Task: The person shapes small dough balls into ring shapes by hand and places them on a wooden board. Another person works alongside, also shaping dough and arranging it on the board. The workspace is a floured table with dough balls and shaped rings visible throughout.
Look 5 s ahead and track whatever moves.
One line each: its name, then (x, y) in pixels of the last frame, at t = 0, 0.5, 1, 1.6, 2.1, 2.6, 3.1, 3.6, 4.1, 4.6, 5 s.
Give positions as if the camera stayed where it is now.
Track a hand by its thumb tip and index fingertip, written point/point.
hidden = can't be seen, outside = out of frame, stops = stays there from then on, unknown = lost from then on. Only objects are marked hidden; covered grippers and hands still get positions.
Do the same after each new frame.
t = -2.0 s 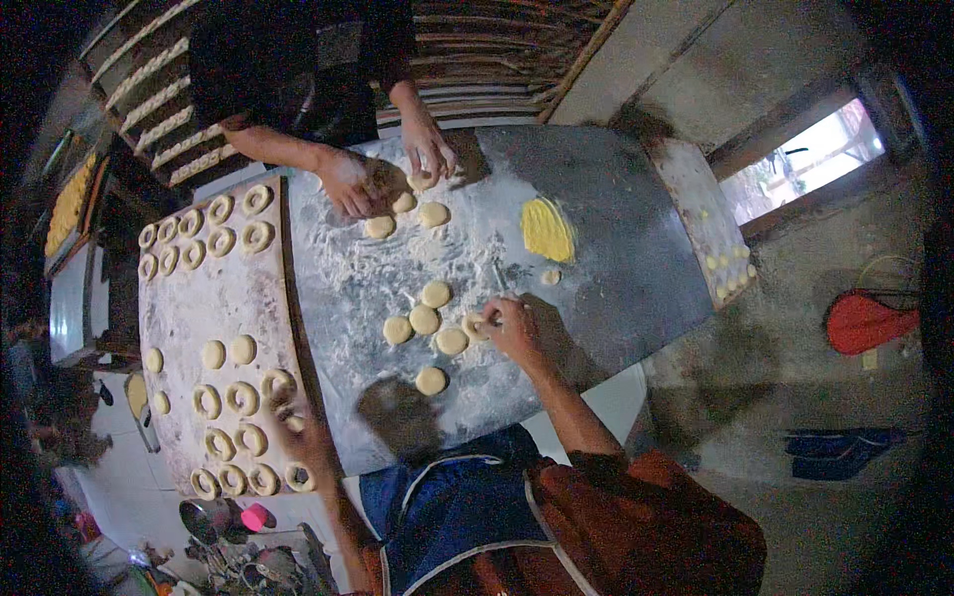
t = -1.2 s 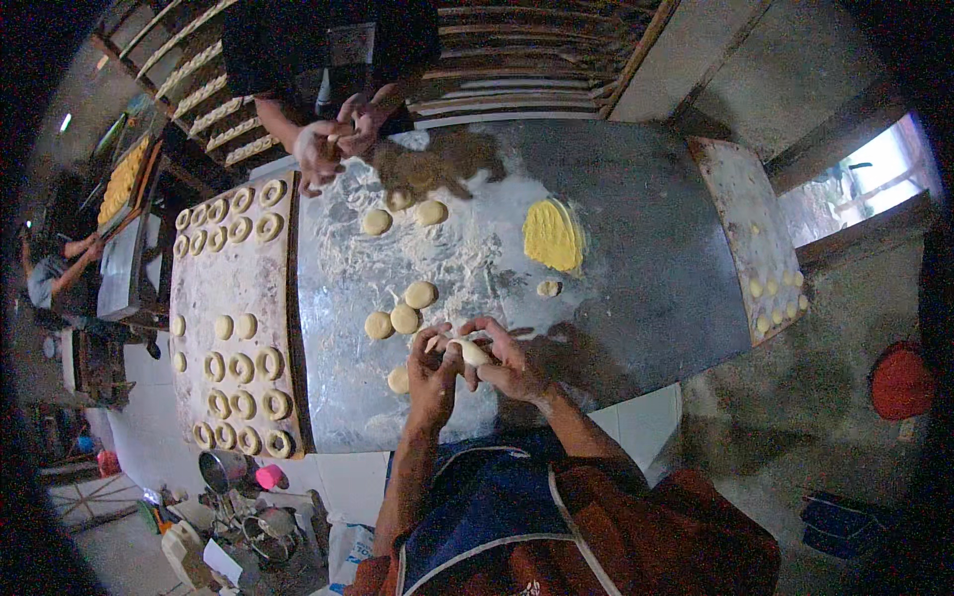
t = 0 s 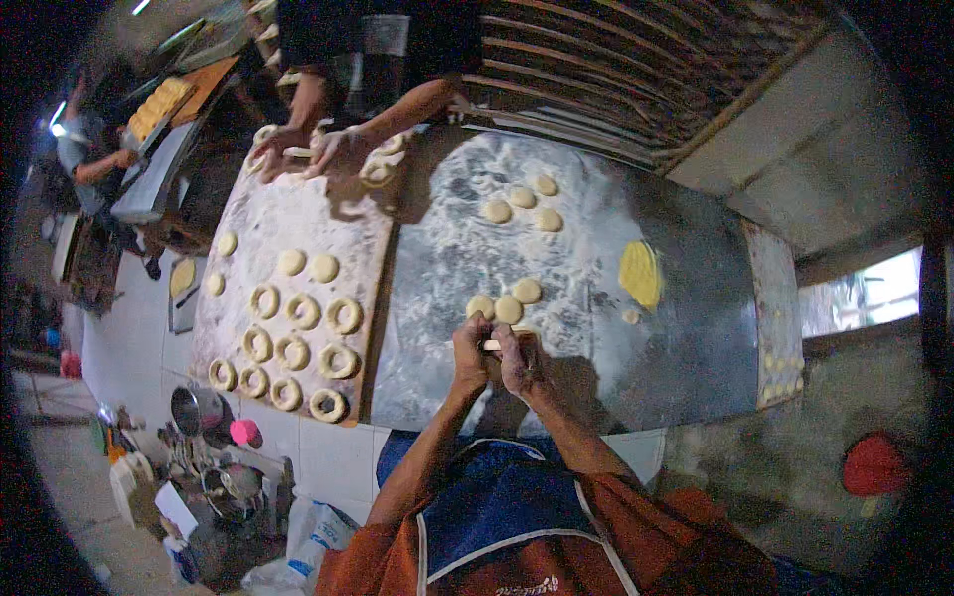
dough piece: (492, 344) (364, 340) (230, 324) (231, 344) (228, 333) stops
dough piece: (491, 365) (491, 365) (491, 365) (491, 365) (526, 366) (566, 346) (577, 338) (594, 337) (579, 349) (527, 349) (359, 344)
left hand: (466, 319)/(480, 329) (344, 323)/(352, 330) (210, 321)/(220, 333) (224, 339)/(220, 333) (387, 315)/(376, 297) (562, 347)/(558, 345) (576, 348)/(566, 330) (581, 309)/(580, 327) (567, 321)/(563, 334) (514, 321)/(522, 333) (337, 327)/(345, 337)
right hand: (502, 327)/(492, 343) (354, 329)/(365, 341) (230, 336)/(234, 315) (482, 351)/(482, 328) (523, 368)/(531, 359) (564, 354)/(579, 335) (603, 315)/(584, 332) (608, 322)/(585, 345) (597, 334)/(581, 350) (536, 337)/(532, 348) (345, 333)/(354, 348)

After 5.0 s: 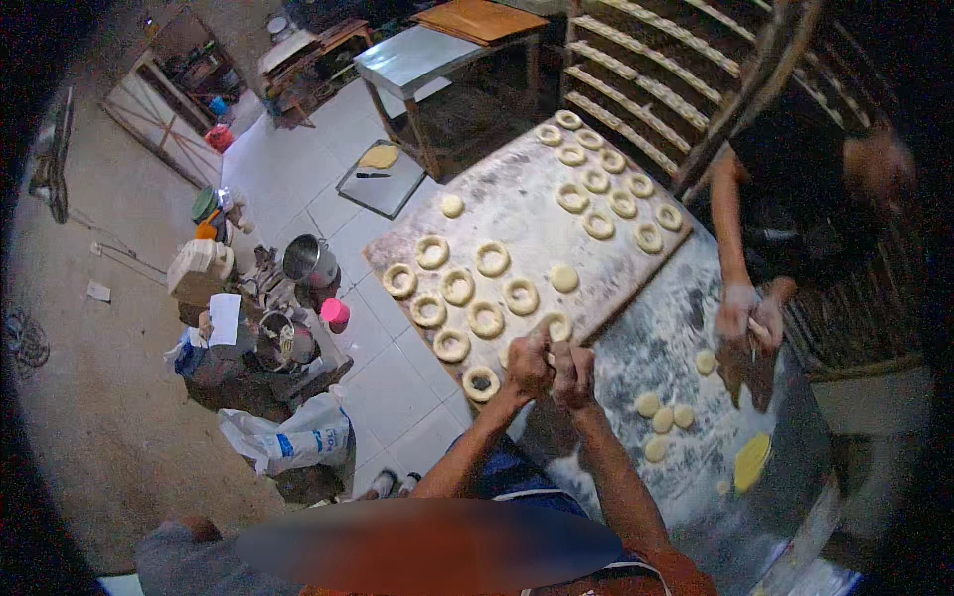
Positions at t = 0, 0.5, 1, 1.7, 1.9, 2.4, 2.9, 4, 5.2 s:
dough piece: (552, 359) (472, 227) stops
dough piece: (450, 206) (450, 206) (448, 196) (668, 460) (661, 454) (663, 484) (656, 478) (430, 301) (390, 249)
left hand: (545, 332)/(541, 342) (449, 211)/(436, 200) (446, 199)/(440, 193) (618, 470)/(615, 463) (635, 476)/(632, 468) (663, 481)/(665, 475) (653, 459)/(655, 453) (413, 280)/(417, 294) (562, 336)/(554, 306)
right hand: (557, 347)/(546, 359) (502, 242)/(531, 213) (476, 256)/(488, 233) (669, 460)/(683, 451) (668, 457)/(681, 450) (657, 492)/(683, 472) (672, 472)/(655, 472) (424, 287)/(428, 299) (651, 450)/(663, 452)

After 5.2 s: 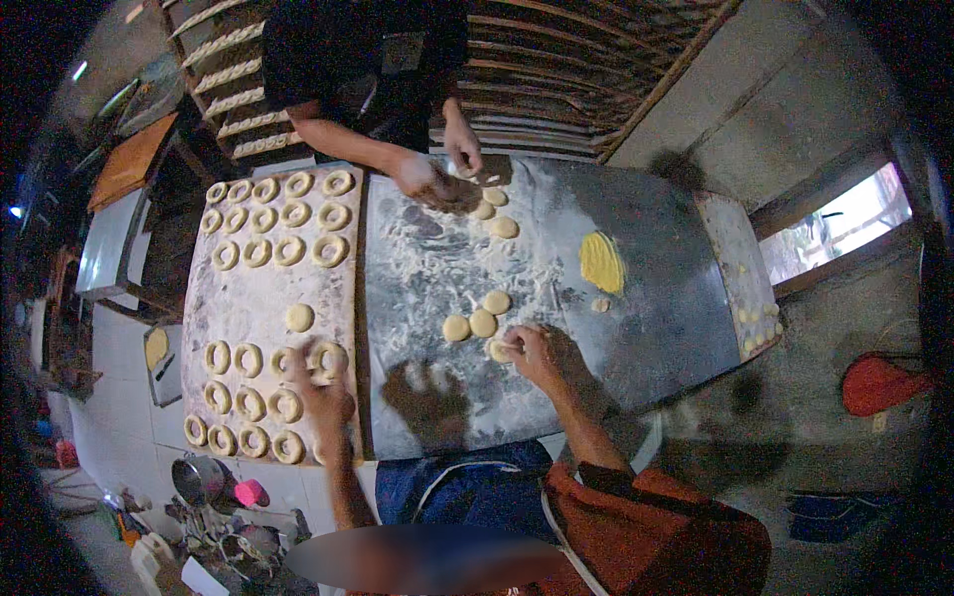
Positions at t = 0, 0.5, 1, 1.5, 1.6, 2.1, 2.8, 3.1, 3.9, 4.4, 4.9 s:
dough piece: (502, 350) (525, 361) (526, 354) (495, 350) (475, 356) (348, 370) (181, 395) (198, 388) (190, 391) stops
dough piece: (456, 328) (456, 328) (456, 328) (456, 328) (456, 328) (456, 328) (456, 328) (456, 328) (448, 348) (464, 362) (485, 366)
left hand: (336, 362)/(310, 348) (518, 364)/(518, 359) (518, 358)/(506, 342) (477, 335)/(477, 342) (450, 339)/(461, 348) (322, 361)/(337, 372) (173, 398)/(185, 405) (187, 391)/(183, 388) (310, 350)/(294, 336) (459, 365)/(456, 362) (482, 377)/(469, 359)
right hand: (505, 351)/(517, 341) (525, 371)/(534, 335) (549, 327)/(532, 345) (487, 349)/(489, 360) (474, 349)/(478, 359) (339, 362)/(349, 373) (183, 406)/(189, 384) (247, 398)/(238, 363) (445, 347)/(453, 331) (465, 364)/(479, 334) (496, 339)/(475, 350)

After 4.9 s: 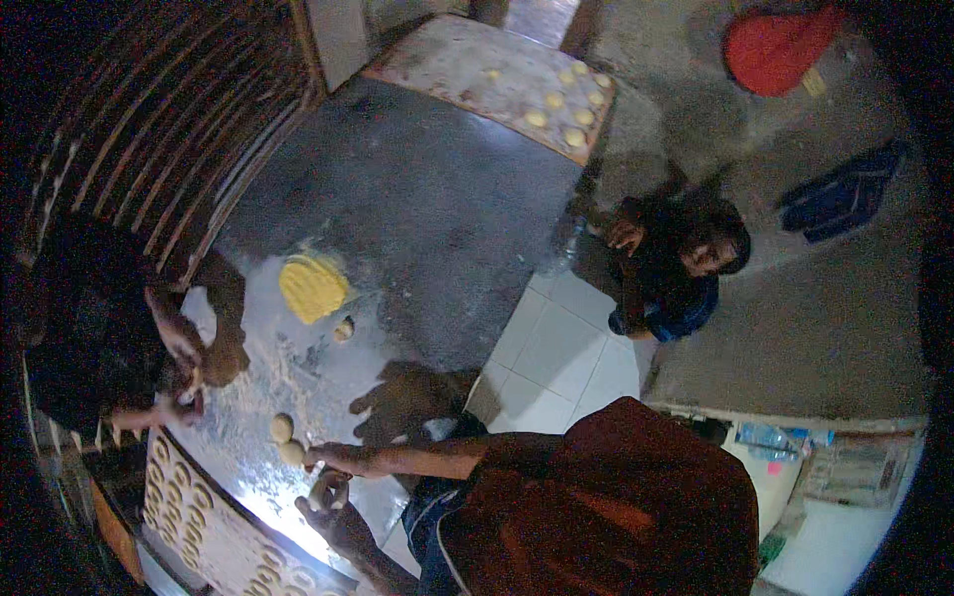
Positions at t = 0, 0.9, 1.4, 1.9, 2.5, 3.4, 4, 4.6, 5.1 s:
dough piece: (324, 492) hidden hidden hidden outside outside outside stops
dough piece: (292, 451) (292, 451) (292, 451) (292, 451) (292, 451) (292, 451) (315, 453) (321, 472) (312, 512)
left hand: (336, 492)/(318, 486) (311, 440)/(308, 429) (337, 414)/(340, 402) (308, 521)/(305, 513) outside outside (261, 578)/(250, 580) (325, 474)/(325, 465) (318, 516)/(295, 512)
right hand: (307, 465)/(312, 479) (305, 466)/(330, 468) (297, 462)/(319, 463) (310, 542)/(326, 533) outside (333, 457)/(314, 442) (325, 444)/(321, 434) (336, 469)/(320, 451) (308, 494)/(285, 489)

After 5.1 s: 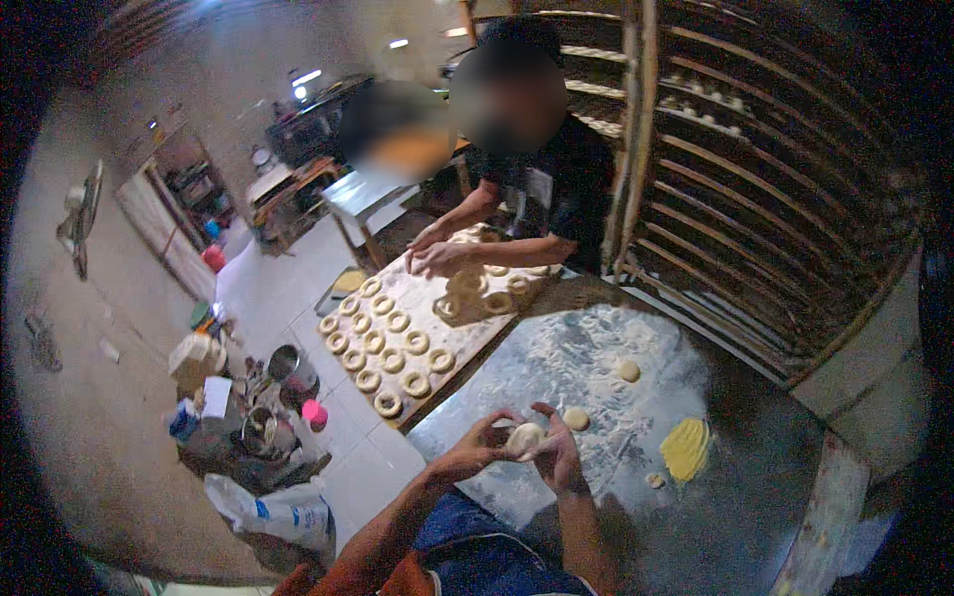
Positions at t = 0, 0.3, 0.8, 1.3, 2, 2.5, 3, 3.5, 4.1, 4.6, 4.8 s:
dough piece: (525, 440) (506, 427) (470, 391) (447, 351) (475, 332) (470, 325) stops
dough piece: (575, 419) (575, 419) (575, 419) (575, 419) (575, 419) (626, 369) (552, 424) (561, 440) (507, 400) (422, 319) (417, 306)
left hand: (519, 443)/(519, 419) (492, 411)/(496, 406) (469, 374)/(471, 388) (461, 342)/(457, 352) (470, 362)/(478, 343) (544, 493)/(560, 474) (547, 432)/(548, 425) (559, 441)/(565, 432) (494, 388)/(498, 384) (412, 305)/(415, 315) (407, 292)/(409, 304)
right hand: (535, 436)/(532, 410) (550, 401)/(523, 415) (487, 369)/(482, 391) (468, 347)/(462, 359) (535, 463)/(555, 446) (637, 377)/(643, 375) (553, 435)/(559, 424) (559, 446)/(593, 416) (551, 382)/(526, 396) (427, 309)/(433, 321) (417, 293)/(422, 315)

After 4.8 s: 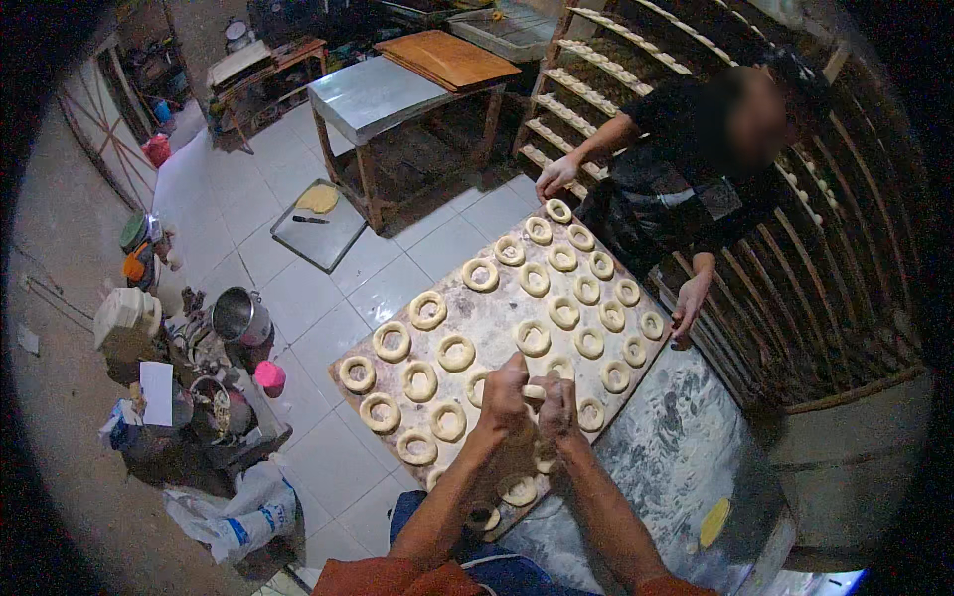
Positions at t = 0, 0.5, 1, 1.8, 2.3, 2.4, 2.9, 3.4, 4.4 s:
dough piece: (534, 392) (506, 309) (493, 314) (493, 314) (493, 314) (493, 314) hidden hidden hidden
dough piece: hidden hidden hidden hidden (507, 489) (508, 482) (645, 475) (658, 491) (594, 500)
dough piece: hidden hidden hidden hidden hidden hidden (586, 529) (604, 521) (635, 506)
left hand: (518, 365)/(514, 378) (475, 286)/(476, 300) (389, 420)/(383, 408) (421, 556)/(418, 547) (491, 508)/(494, 496) (486, 503)/(490, 490) (590, 540)/(598, 522) (653, 495)/(649, 487) (592, 491)/(585, 489)
right hand: (541, 375)/(525, 390) (504, 326)/(510, 314) (596, 521)/(609, 505) (564, 562)/(559, 556) (520, 499)/(522, 483) (512, 491)/(516, 473) (646, 476)/(650, 476) (654, 489)/(666, 482) (611, 492)/(589, 494)

